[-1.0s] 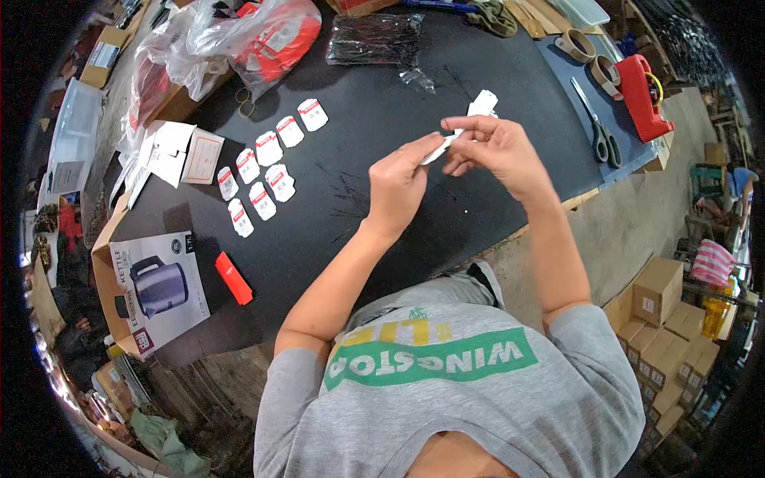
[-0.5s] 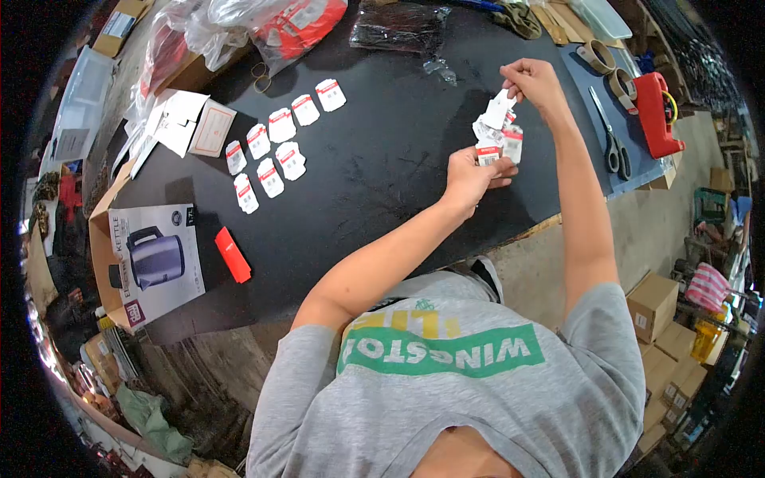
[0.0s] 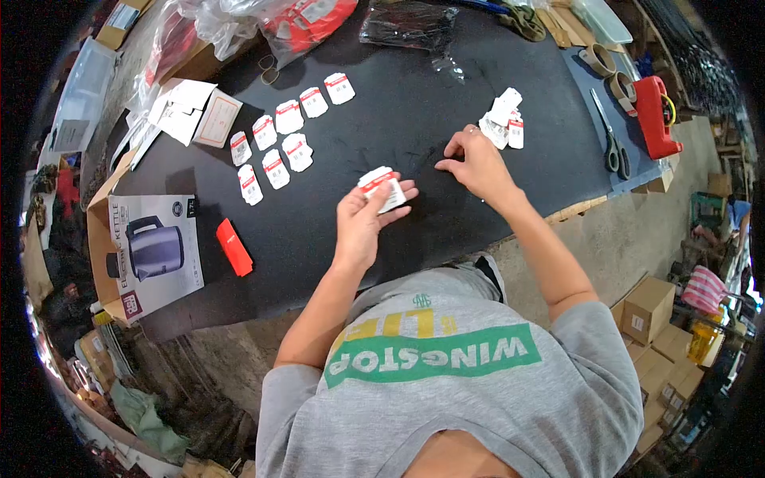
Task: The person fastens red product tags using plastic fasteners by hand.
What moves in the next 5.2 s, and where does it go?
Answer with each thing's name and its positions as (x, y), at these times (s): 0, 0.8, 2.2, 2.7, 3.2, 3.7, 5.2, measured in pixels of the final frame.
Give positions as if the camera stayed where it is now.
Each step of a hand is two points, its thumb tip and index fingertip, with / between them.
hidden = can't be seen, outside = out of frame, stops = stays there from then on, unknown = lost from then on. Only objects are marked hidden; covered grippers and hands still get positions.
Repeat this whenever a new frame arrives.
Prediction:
stack of red and white tags: (382, 189) (396, 182) (467, 153) (478, 145) (381, 177) (357, 174) (444, 168)
red and white product tag: hidden hidden (479, 149) (510, 100) stops
left hand: (388, 184)/(397, 178) (400, 175)/(410, 171) (476, 149)/(480, 142) (499, 147)/(497, 146) (385, 171)/(395, 165) (360, 168)/(366, 159) (473, 170)/(462, 160)
right hand: (444, 161)/(453, 154) (449, 170)/(455, 158) (498, 139)/(488, 141) (512, 63)/(512, 73) (418, 146)/(411, 134) (460, 146)/(458, 142) (479, 155)/(475, 150)

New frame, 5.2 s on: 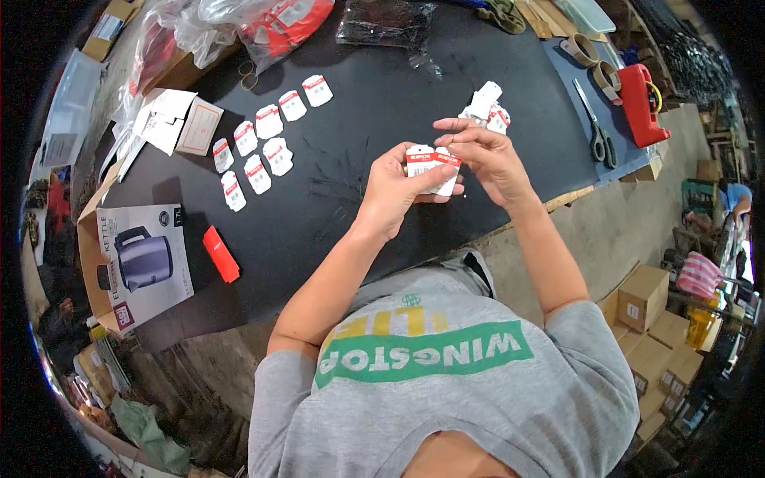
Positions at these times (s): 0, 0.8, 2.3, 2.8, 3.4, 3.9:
stack of red and white tags: (421, 165) (427, 169) (365, 176) (394, 172) (468, 157) (337, 165)
red and white product tag: (445, 171) (452, 176) (386, 174) (412, 161) (483, 100) (481, 100)
left hand: (451, 165)/(439, 155) (456, 175)/(442, 161) (386, 172)/(381, 164) (406, 168)/(405, 160) (488, 162)/(482, 156) (334, 163)/(346, 152)
right hand: (456, 150)/(452, 145) (479, 163)/(463, 142) (429, 143)/(436, 141) (428, 157)/(422, 153) (480, 61)/(483, 66) (421, 163)/(424, 155)

